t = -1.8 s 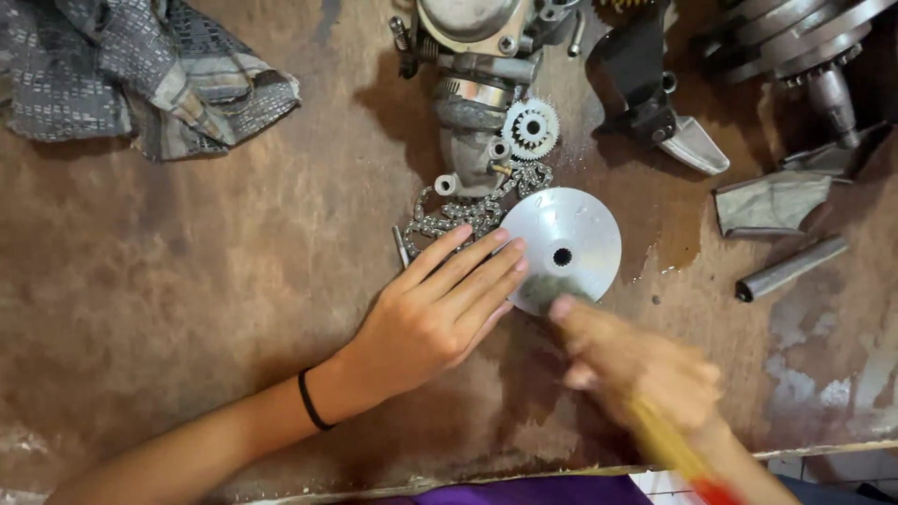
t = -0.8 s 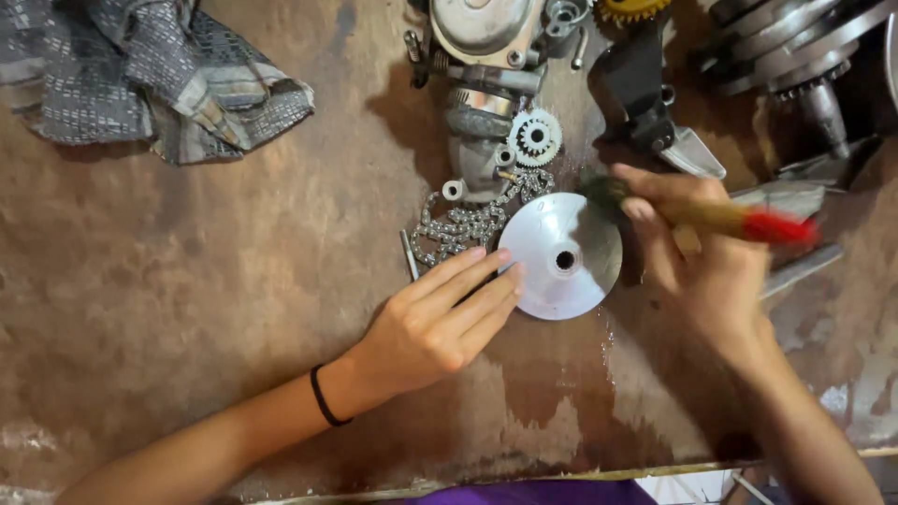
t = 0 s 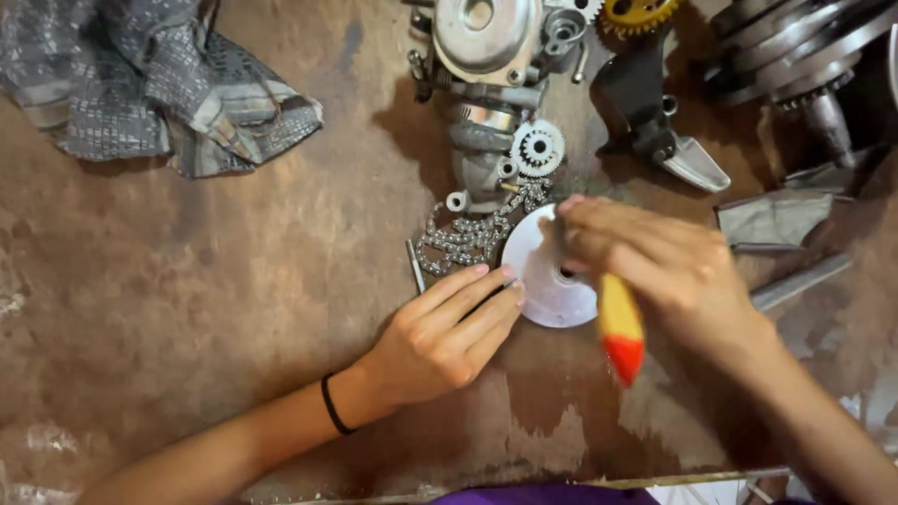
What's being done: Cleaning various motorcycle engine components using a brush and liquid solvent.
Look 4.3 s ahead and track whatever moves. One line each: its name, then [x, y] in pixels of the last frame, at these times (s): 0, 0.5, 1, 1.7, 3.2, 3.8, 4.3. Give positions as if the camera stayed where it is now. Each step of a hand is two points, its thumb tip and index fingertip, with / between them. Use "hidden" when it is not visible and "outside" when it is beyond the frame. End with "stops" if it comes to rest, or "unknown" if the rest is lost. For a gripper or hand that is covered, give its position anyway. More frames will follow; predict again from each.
paintbrush with red-tipped wooden handle: [612, 283] [593, 331] [600, 368] [650, 317] [666, 328] [682, 379] [739, 289]
round finned metal pulley plate: [563, 265] [566, 265] [572, 263] [569, 263] [578, 255] stops
left hand: [494, 333]/[505, 305] [499, 330]/[502, 308] [500, 331]/[499, 318] [499, 326]/[515, 302] [488, 305]/[525, 247] [490, 309]/[520, 252] [493, 308]/[526, 257]
right hand: [570, 303]/[571, 281] [564, 315]/[557, 303] [581, 317]/[583, 310] [605, 294]/[580, 262] [579, 309]/[578, 282] [613, 329]/[609, 302] [625, 300]/[623, 266]

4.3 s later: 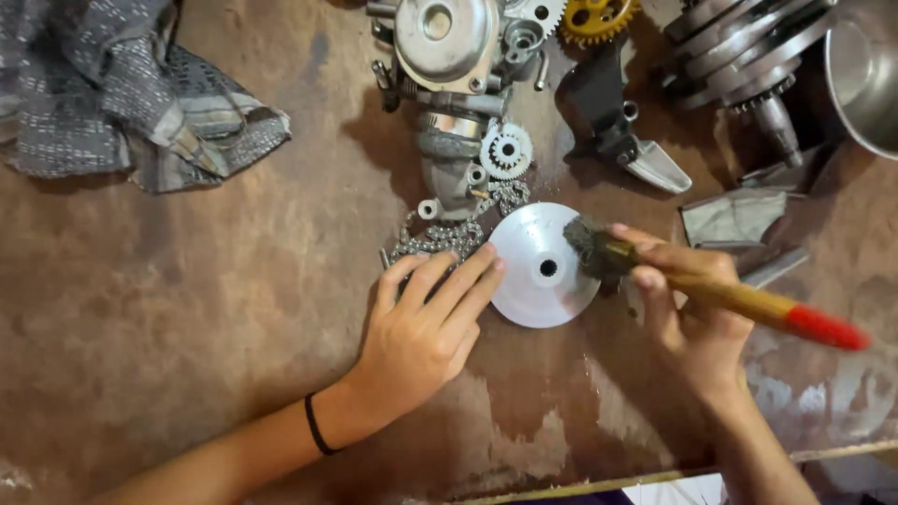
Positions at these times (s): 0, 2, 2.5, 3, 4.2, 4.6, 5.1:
paintbrush with red-tipped wooden handle: [702, 288] hidden hidden [818, 212] [639, 331] [692, 290] [625, 322]
round finned metal pulley plate: [544, 265] [607, 310] [604, 278] [596, 260] [595, 254] [575, 265] [580, 257]
left hand: [469, 319]/[497, 268] [610, 353]/[632, 283] [629, 225]/[631, 179] [566, 326]/[587, 204] [585, 331]/[560, 199] [578, 337]/[563, 202] [581, 328]/[560, 199]

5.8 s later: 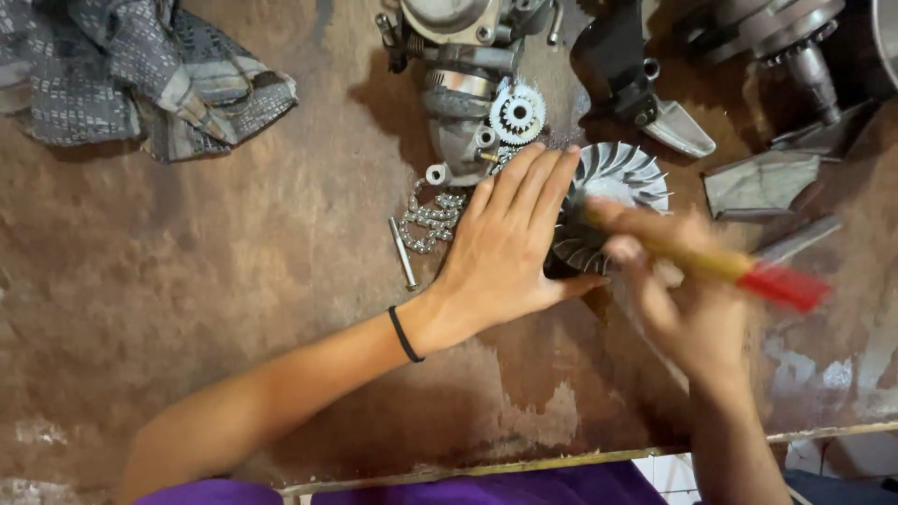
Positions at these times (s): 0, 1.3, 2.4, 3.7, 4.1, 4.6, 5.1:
paintbrush with red-tipped wooden handle: [685, 252] [676, 225] [758, 163] [722, 239] [698, 249] [738, 236] [754, 176]
round finned metal pulley plate: [605, 208] [610, 199] [616, 201] [629, 203] [624, 199] stops
left hand: [599, 282]/[566, 150] [591, 274]/[564, 180] [595, 277]/[586, 148] stops
right hand: [642, 226]/[647, 214] [638, 211]/[641, 195] [667, 190]/[662, 175] [650, 225]/[652, 208] [631, 238]/[645, 219] [664, 205]/[677, 196] [672, 185]/[679, 179]

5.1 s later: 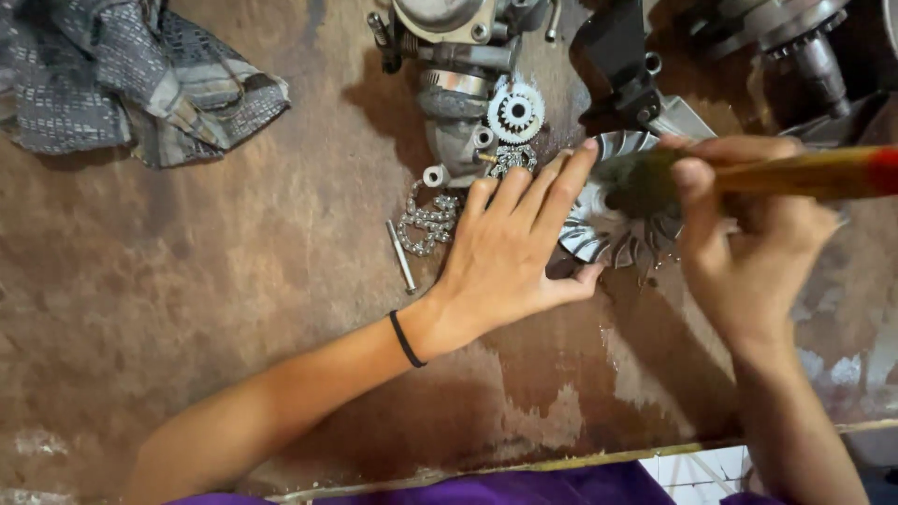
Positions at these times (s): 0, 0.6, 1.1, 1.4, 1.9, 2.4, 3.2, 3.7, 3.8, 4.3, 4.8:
paintbrush with red-tipped wooden handle: [751, 178] [750, 187] [719, 252] [718, 249] [717, 295] [745, 200] [729, 254] [756, 240] [755, 234] [751, 268] [745, 276]
round finned metal pulley plate: [619, 198] [618, 197] [616, 199] [619, 196] [615, 195] [609, 195] [596, 196] [600, 194] [600, 196] [601, 193] [598, 202]
left hand: [592, 282]/[580, 146] [594, 278]/[583, 148] [585, 282]/[583, 152] [588, 282]/[581, 151] [596, 288]/[577, 150] [590, 286]/[582, 148] [589, 282]/[575, 160] [598, 271]/[595, 167] [599, 273]/[595, 158] [592, 269]/[600, 163] [595, 252]/[596, 156]
right hand: [669, 188]/[676, 182] [671, 192]/[682, 188] [644, 236]/[658, 226] [646, 237]/[653, 223] [665, 244]/[664, 234] [667, 199]/[677, 186] [677, 248]/[684, 233] [683, 224]/[703, 211] [683, 219]/[701, 208] [675, 246]/[701, 235] [670, 252]/[694, 242]

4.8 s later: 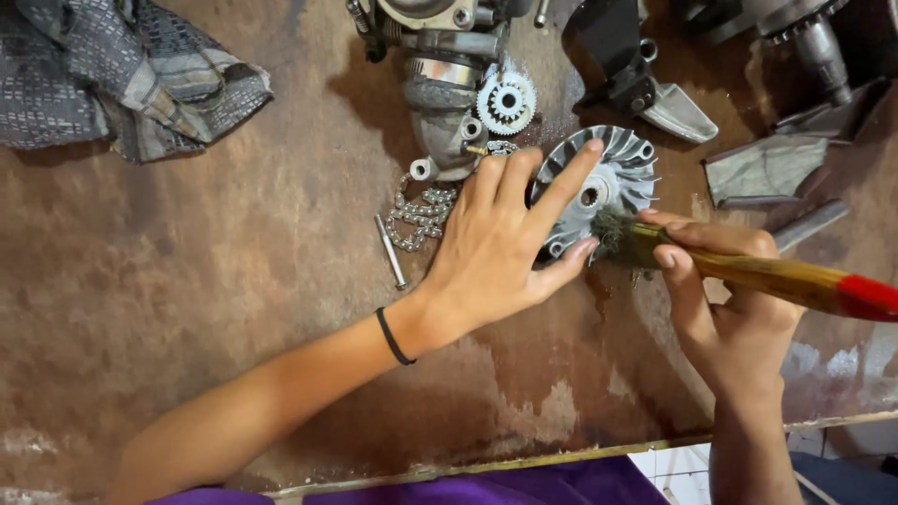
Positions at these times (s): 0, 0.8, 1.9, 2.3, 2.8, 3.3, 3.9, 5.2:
paintbrush with red-tipped wooden handle: [744, 269] [731, 290] [740, 280] [738, 288] [734, 281] [741, 301] [740, 298] [713, 265]
left hand: [589, 245]/[590, 146] [598, 276]/[599, 171] [588, 275]/[597, 199] stops
right hand: [666, 245]/[692, 235] [659, 292]/[669, 275] [679, 277]/[692, 257] [675, 286]/[689, 277] [701, 271]/[708, 260] [680, 291]/[686, 276] [676, 283]/[695, 271] [666, 269]/[669, 251]

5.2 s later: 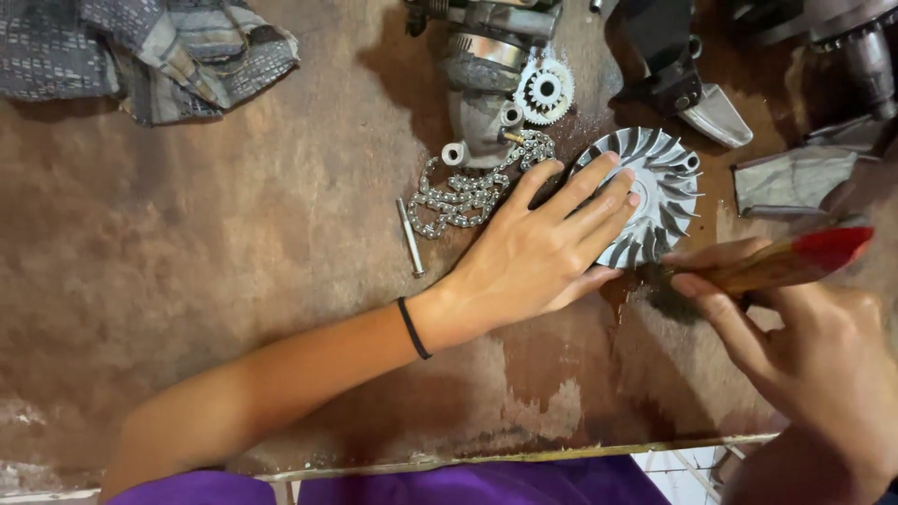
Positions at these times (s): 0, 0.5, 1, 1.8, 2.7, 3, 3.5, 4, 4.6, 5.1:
paintbrush with red-tipped wooden handle: [751, 269] [789, 212] [755, 145] [748, 253] [773, 224] [740, 202] [735, 234] [678, 246] [720, 218] [753, 235]
left hand: [610, 273]/[627, 195] [619, 274]/[624, 197] [619, 277]/[645, 179] [619, 276]/[635, 133] [618, 290]/[616, 134] [614, 288]/[615, 133] [617, 283]/[615, 130] [615, 288]/[605, 139] [617, 288]/[608, 139] [614, 285]/[614, 136]
right hand: [700, 271]/[704, 252] [721, 222]/[735, 215] [687, 216]/[713, 199] [680, 218]/[691, 210] [691, 200]/[700, 192] [676, 196]/[678, 184] [654, 249]/[655, 223] [638, 234]/[641, 201] [661, 219]/[664, 190] [669, 244]/[670, 221]

